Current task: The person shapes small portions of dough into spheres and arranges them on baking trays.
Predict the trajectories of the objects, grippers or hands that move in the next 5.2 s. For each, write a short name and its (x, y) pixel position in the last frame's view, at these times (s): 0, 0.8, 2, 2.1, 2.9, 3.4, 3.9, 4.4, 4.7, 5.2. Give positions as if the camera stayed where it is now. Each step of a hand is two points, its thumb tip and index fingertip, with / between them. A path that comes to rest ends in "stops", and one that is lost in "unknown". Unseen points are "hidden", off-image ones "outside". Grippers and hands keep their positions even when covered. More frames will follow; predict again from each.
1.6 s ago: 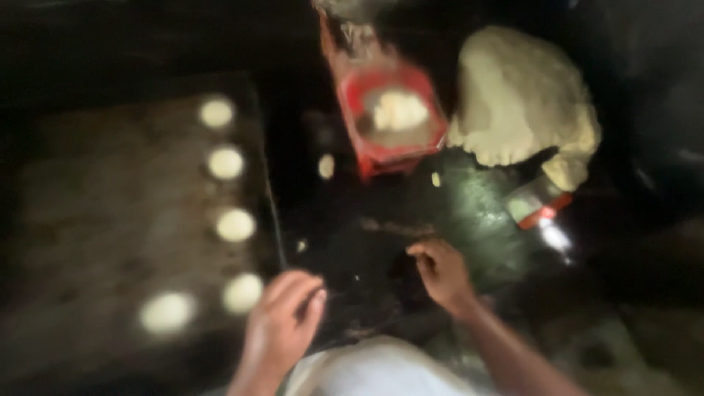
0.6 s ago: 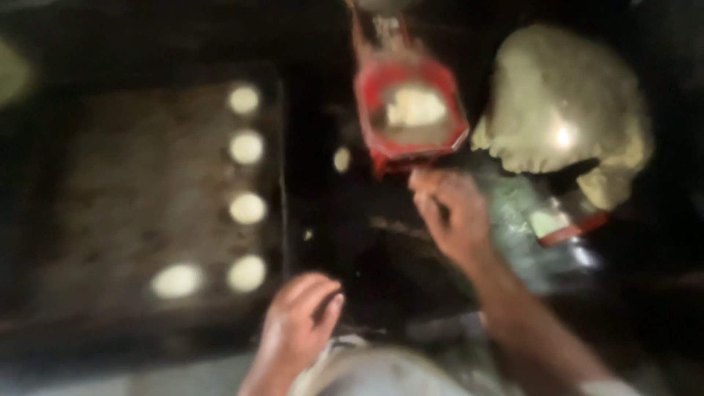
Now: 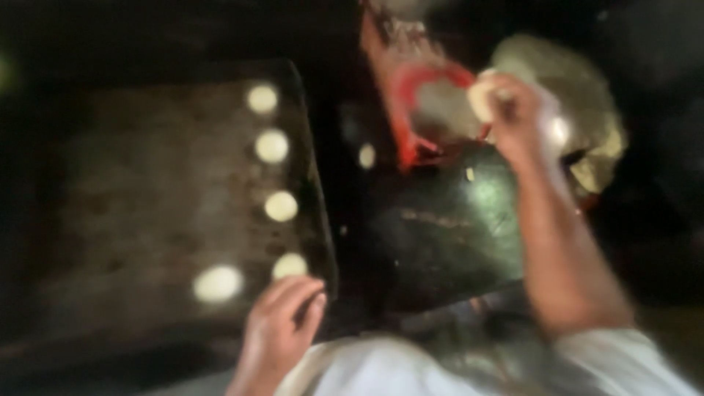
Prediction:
small dough portion: (484, 99) (482, 232) hidden hidden hidden (263, 218) (245, 218) (213, 230) (193, 231) (129, 265)
left hand: (321, 297)/(316, 285) (326, 295)/(323, 282) (387, 192)/(374, 109) (331, 174)/(335, 93) (225, 182)/(265, 80) (123, 200)/(194, 89) (134, 224)/(204, 131) (36, 250)/(111, 137) (4, 250)/(88, 134) outside/(46, 145)
right hand: (486, 98)/(489, 80) (499, 180)/(519, 164) (389, 223)/(382, 175) (378, 219)/(372, 168) (305, 172)/(301, 133) (269, 221)/(262, 183) (200, 251)/(202, 214) (167, 255)/(180, 224) (152, 258)/(150, 213) (83, 298)/(72, 245)

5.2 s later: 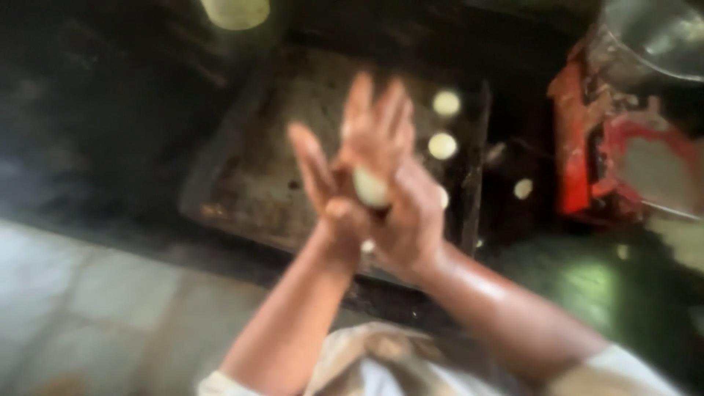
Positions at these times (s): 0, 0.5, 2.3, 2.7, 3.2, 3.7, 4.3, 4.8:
small dough portion: (371, 186) (308, 219) hidden hidden (310, 216) stops
small dough portion: outside outside outside outside (594, 336) (555, 285) (521, 324) outside
ragged dough scrap: hidden hidden hidden hidden hidden hidden (528, 262) (547, 185)
left hand: (285, 137)/(358, 80) (242, 167)/(237, 142) (321, 209)/(315, 200) (365, 233)/(365, 219) (415, 251)/(417, 235) (541, 296)/(543, 276) (535, 287)/(540, 289) (554, 319)/(547, 301)
right hand: (342, 193)/(367, 152) (326, 242)/(316, 207) outside outside (586, 324)/(578, 320) (567, 307)/(563, 304) (518, 357)/(519, 341) outside

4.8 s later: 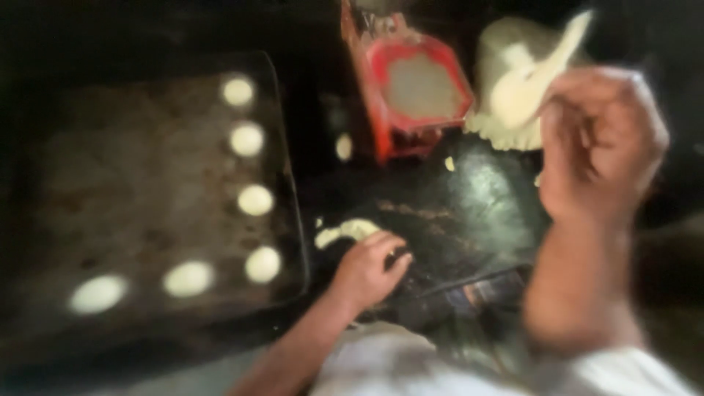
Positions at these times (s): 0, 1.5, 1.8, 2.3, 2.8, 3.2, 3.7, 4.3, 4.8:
small dough portion: (523, 93) (422, 53) (438, 68) (431, 89) (420, 86) (420, 86) (420, 86) (420, 86) (478, 87)
left hand: (407, 259)/(402, 244) (358, 261)/(354, 249) (377, 220)/(373, 207) (411, 51)/(432, 74) (349, 144)/(370, 133) (272, 239)/(280, 230) (273, 262)/(281, 254) (257, 273)/(265, 264) (263, 276)/(270, 266)
right hand: (540, 107)/(532, 104) (453, 66)/(458, 46) (453, 86)/(465, 71) (432, 109)/(428, 105) (646, 163)/(593, 144) (487, 189)/(484, 184) (479, 161)/(475, 157) (447, 112)/(450, 100) (495, 84)/(502, 62)

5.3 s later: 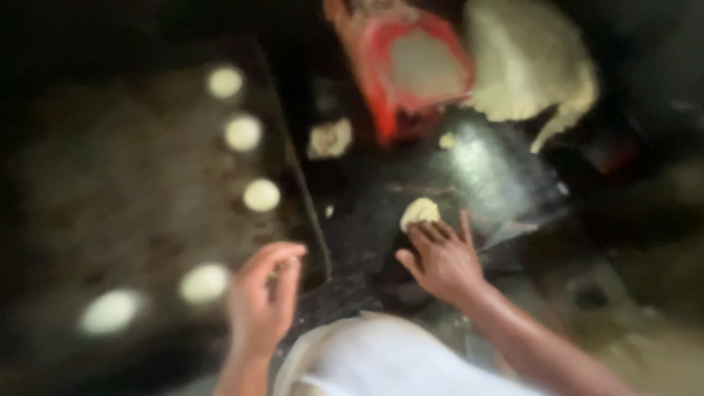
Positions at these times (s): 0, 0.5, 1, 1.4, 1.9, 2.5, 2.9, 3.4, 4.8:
small dough portion: (420, 217) (432, 219) (418, 231) (418, 223) (381, 169) (349, 160) (327, 155) hidden (255, 147)
left hand: (293, 259)/(298, 252) (299, 254)/(302, 252) (315, 255)/(317, 254) (341, 237)/(344, 233) (327, 157)/(344, 96) (206, 134)/(254, 49) (226, 151)/(273, 67) (184, 136)/(259, 53) (94, 178)/(165, 68)
right hand: (401, 252)/(411, 225) (444, 209)/(441, 198) (391, 195)/(394, 167) (422, 223)/(428, 191) (387, 153)/(379, 105) (334, 167)/(302, 139) (328, 134)/(319, 89) (279, 209)/(263, 183) (224, 155)/(229, 107)

